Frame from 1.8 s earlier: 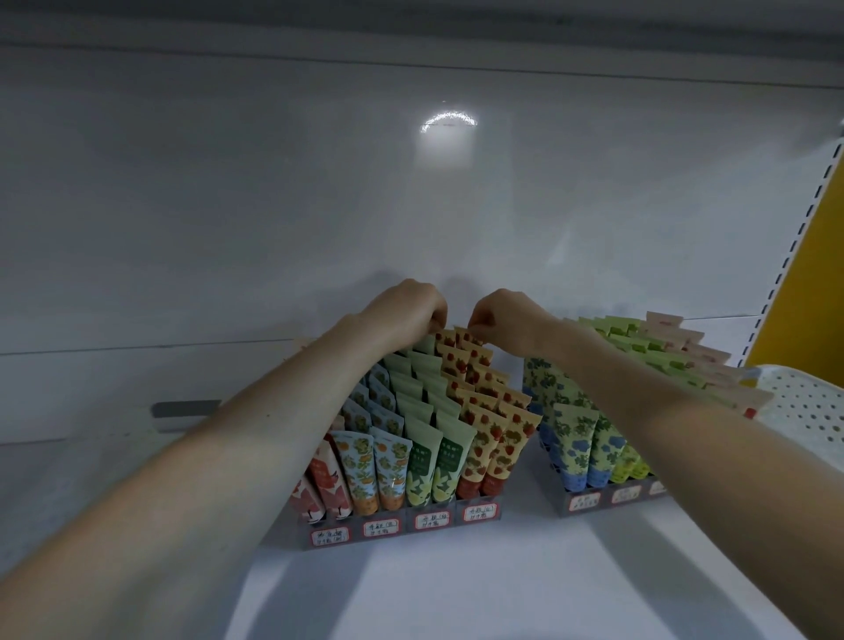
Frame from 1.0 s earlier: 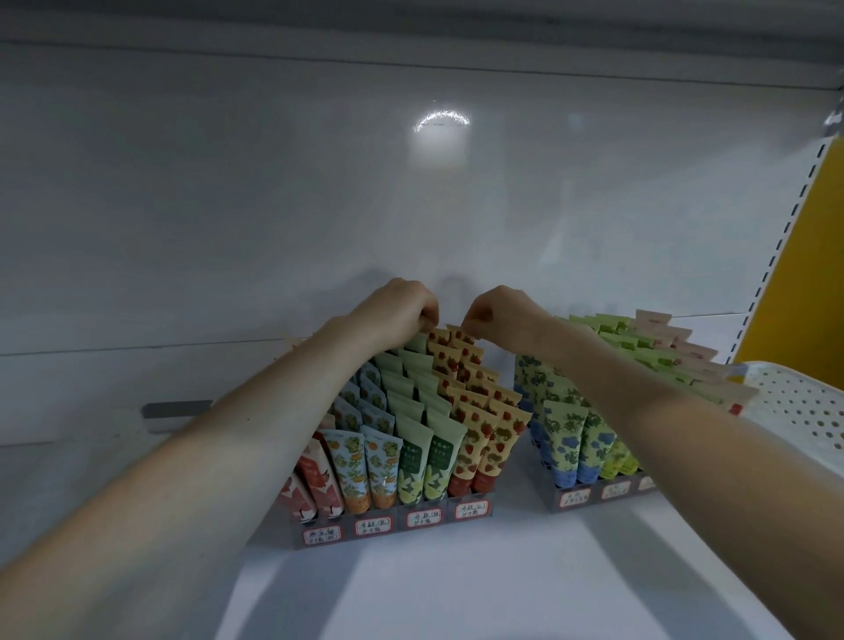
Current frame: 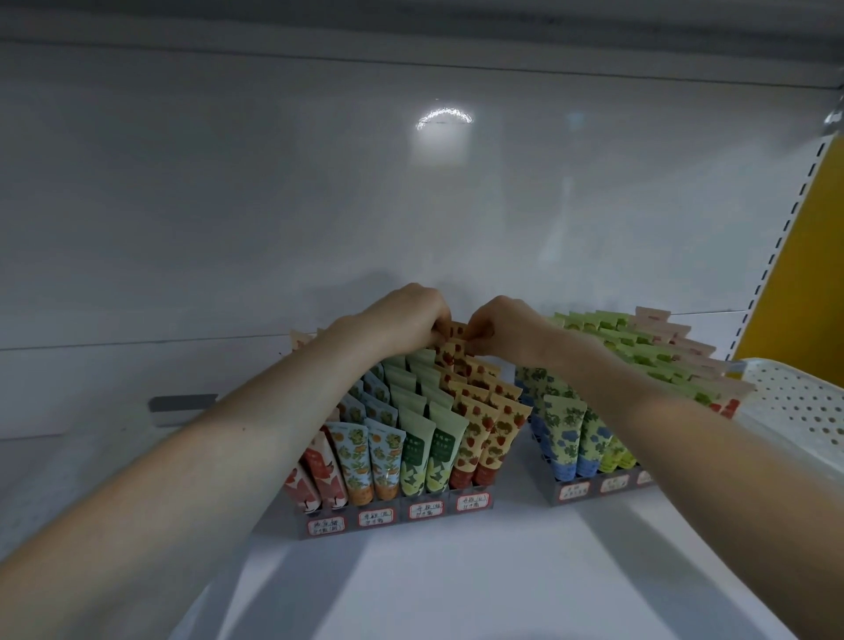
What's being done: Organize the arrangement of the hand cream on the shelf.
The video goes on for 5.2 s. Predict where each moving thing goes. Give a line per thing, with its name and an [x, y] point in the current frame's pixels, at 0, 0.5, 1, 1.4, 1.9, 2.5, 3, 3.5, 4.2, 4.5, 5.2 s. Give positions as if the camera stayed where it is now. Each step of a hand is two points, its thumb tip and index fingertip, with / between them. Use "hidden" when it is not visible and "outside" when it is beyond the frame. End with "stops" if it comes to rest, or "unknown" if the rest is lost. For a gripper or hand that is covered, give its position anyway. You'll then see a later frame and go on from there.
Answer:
left hand: [439, 334]/[445, 334] [441, 334]/[446, 333] [445, 332]/[451, 332] [455, 360]/[462, 360] [447, 350]/[456, 353] [444, 352]/[450, 357] [462, 357]/[471, 357] [454, 367]/[462, 373] [450, 367]/[457, 367] [471, 360]/[477, 364] [473, 389]/[473, 388]
right hand: [464, 340]/[461, 341] [470, 340]/[473, 340] [468, 339]/[470, 339] [486, 364]/[495, 374] [475, 354]/[484, 360] [473, 354]/[482, 360] [501, 356]/[497, 361] [503, 371]/[500, 378] [498, 372]/[492, 375] [514, 364]/[506, 367] [508, 391]/[499, 397]

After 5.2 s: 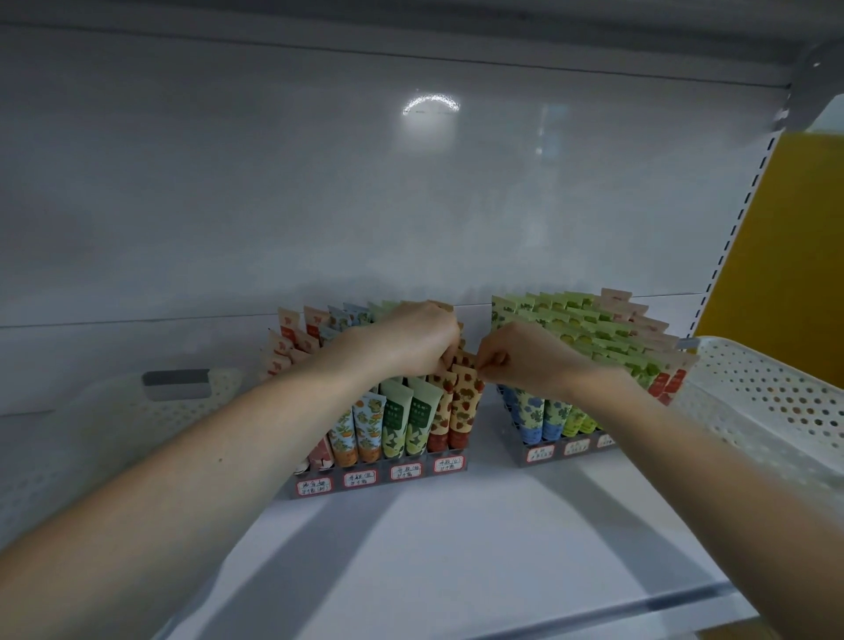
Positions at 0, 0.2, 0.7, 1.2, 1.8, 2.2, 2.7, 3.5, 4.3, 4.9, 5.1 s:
pink and red hand cream tube: [302, 467] [302, 467] [302, 467] [302, 467] [302, 467] [302, 467] [302, 467] [281, 435] stops
pink and red hand cream tube: [322, 455] [322, 455] [322, 455] [322, 455] [322, 455] [322, 455] [322, 455] [313, 431] stops
left hand: [448, 360]/[449, 361] [445, 360]/[445, 361] [449, 368]/[447, 361] [429, 336]/[438, 332] [429, 328]/[440, 330] [392, 320]/[385, 336] [212, 395]/[223, 385] [270, 385]/[278, 383] [233, 370]/[250, 374] [250, 364]/[267, 361] [248, 362]/[265, 359]
right hand: [479, 362]/[472, 368] [483, 361]/[475, 367] [481, 359]/[478, 364] [485, 349]/[479, 357] [478, 348]/[475, 353] [473, 332]/[468, 335] [341, 378]/[340, 380] [331, 378]/[333, 392] [319, 373]/[325, 384] [330, 362]/[333, 372] [329, 361]/[335, 370]

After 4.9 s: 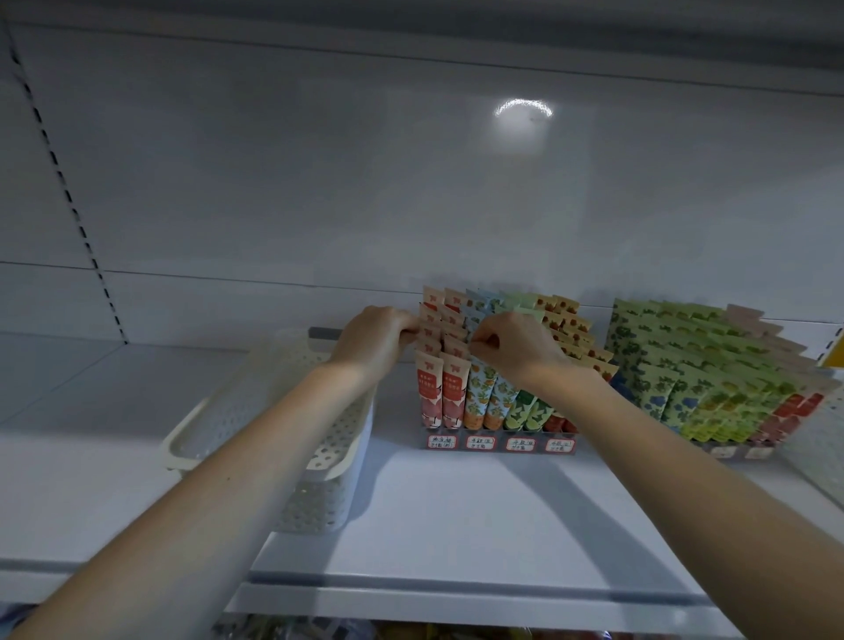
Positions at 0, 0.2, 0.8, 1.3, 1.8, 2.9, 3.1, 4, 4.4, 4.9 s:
left hand: [412, 329]/[421, 329] [412, 326]/[420, 327] [444, 371]/[431, 379] [571, 562]/[544, 530] [775, 618]/[719, 573] [660, 375]/[652, 359] [654, 384]/[654, 366] [646, 386]/[651, 364] [659, 331]/[656, 320] [650, 340]/[657, 339]
right hand: [479, 336]/[475, 345] [478, 335]/[478, 344] [520, 342]/[516, 347] [777, 503]/[761, 499] outside [706, 371]/[697, 369] [708, 371]/[700, 372] [707, 368]/[693, 362] [719, 346]/[704, 344] [698, 346]/[679, 345]

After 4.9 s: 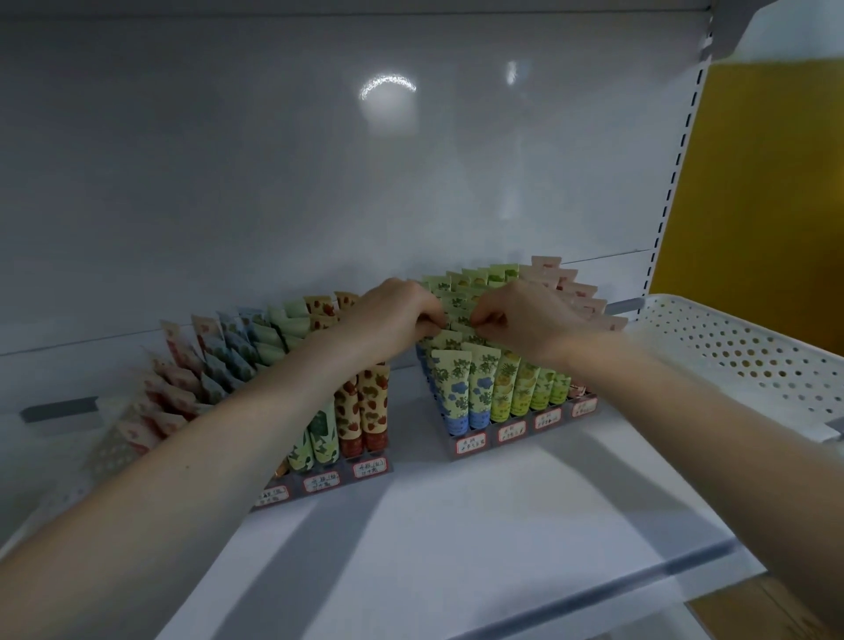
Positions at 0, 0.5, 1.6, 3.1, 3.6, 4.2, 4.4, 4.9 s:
left hand: [435, 321]/[447, 316] [422, 289]/[428, 285] [428, 309]/[437, 308] [415, 277]/[417, 272] [441, 264]/[443, 262] [511, 346]/[501, 343] [513, 341]/[503, 339] [484, 301]/[492, 304]
right hand: [478, 317]/[466, 319] [484, 298]/[472, 297] [468, 300]/[453, 304] [445, 266]/[435, 266] [499, 242]/[491, 241] [541, 328]/[536, 331] [538, 334]/[530, 339] [525, 302]/[513, 303]

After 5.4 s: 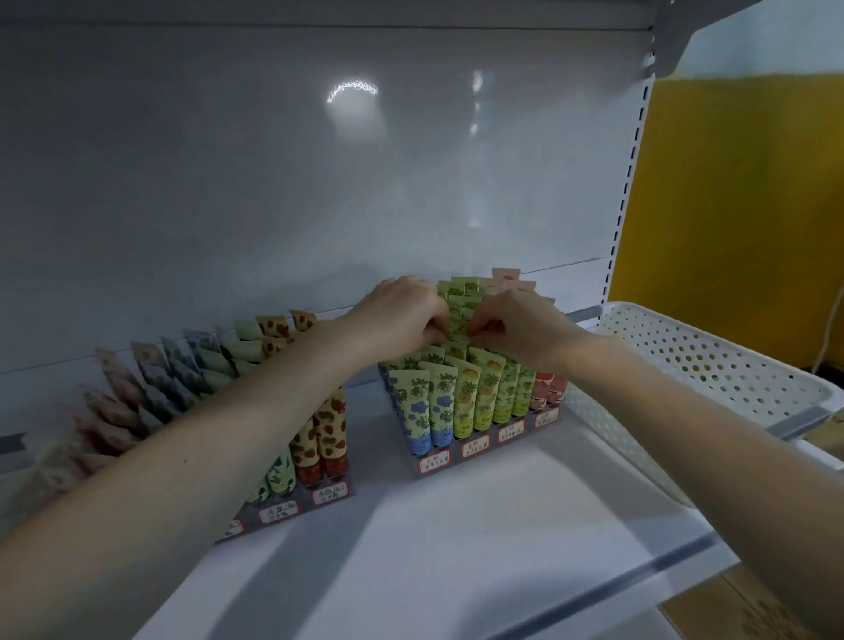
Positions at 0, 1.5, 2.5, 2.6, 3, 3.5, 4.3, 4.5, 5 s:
left hand: [449, 328]/[450, 326] [429, 287]/[435, 286] [428, 293]/[433, 296] [421, 271]/[427, 272] [417, 283]/[424, 284] [416, 263]/[424, 264] [436, 274]/[446, 280] [436, 275]/[446, 279] [466, 290]/[466, 290]
right hand: [474, 329]/[462, 331] [459, 302]/[454, 305] [455, 300]/[448, 303] [459, 290]/[452, 293] [440, 275]/[435, 280] [464, 249]/[458, 254] [470, 271]/[469, 275] [471, 270]/[469, 273] [485, 286]/[491, 292]

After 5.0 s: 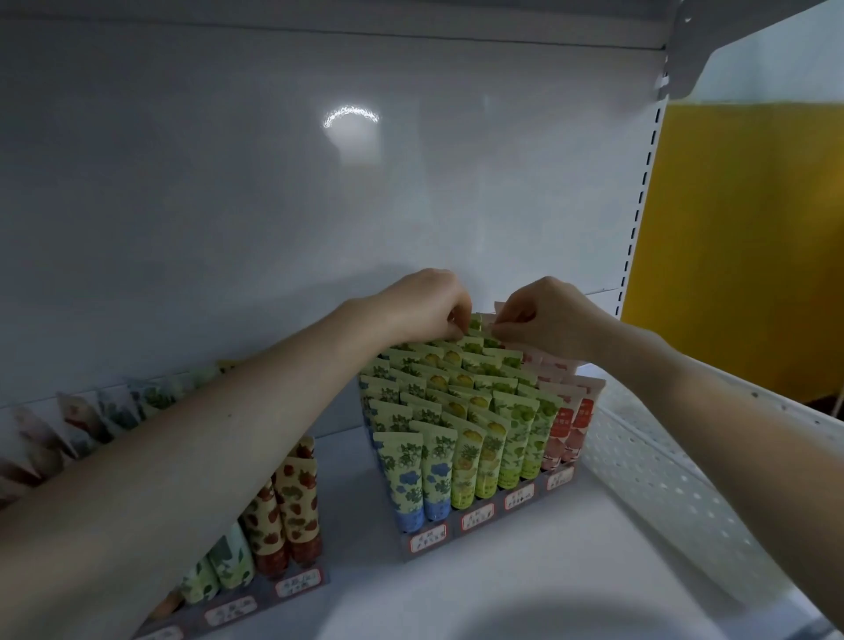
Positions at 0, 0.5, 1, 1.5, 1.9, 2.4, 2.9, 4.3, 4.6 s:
left hand: [465, 329]/[466, 328] [468, 323]/[470, 323] [479, 343]/[486, 343] [492, 360]/[494, 358] [486, 363]/[493, 369] [506, 362]/[507, 362] [507, 383]/[510, 387] [565, 380]/[567, 376] [560, 357]/[562, 359]
right hand: [487, 324]/[494, 331] [494, 322]/[497, 330] [509, 340]/[503, 346] [518, 356]/[517, 359] [515, 362]/[511, 366] [538, 351]/[537, 355] [542, 381]/[534, 384] [593, 373]/[590, 373] [595, 364]/[590, 363]

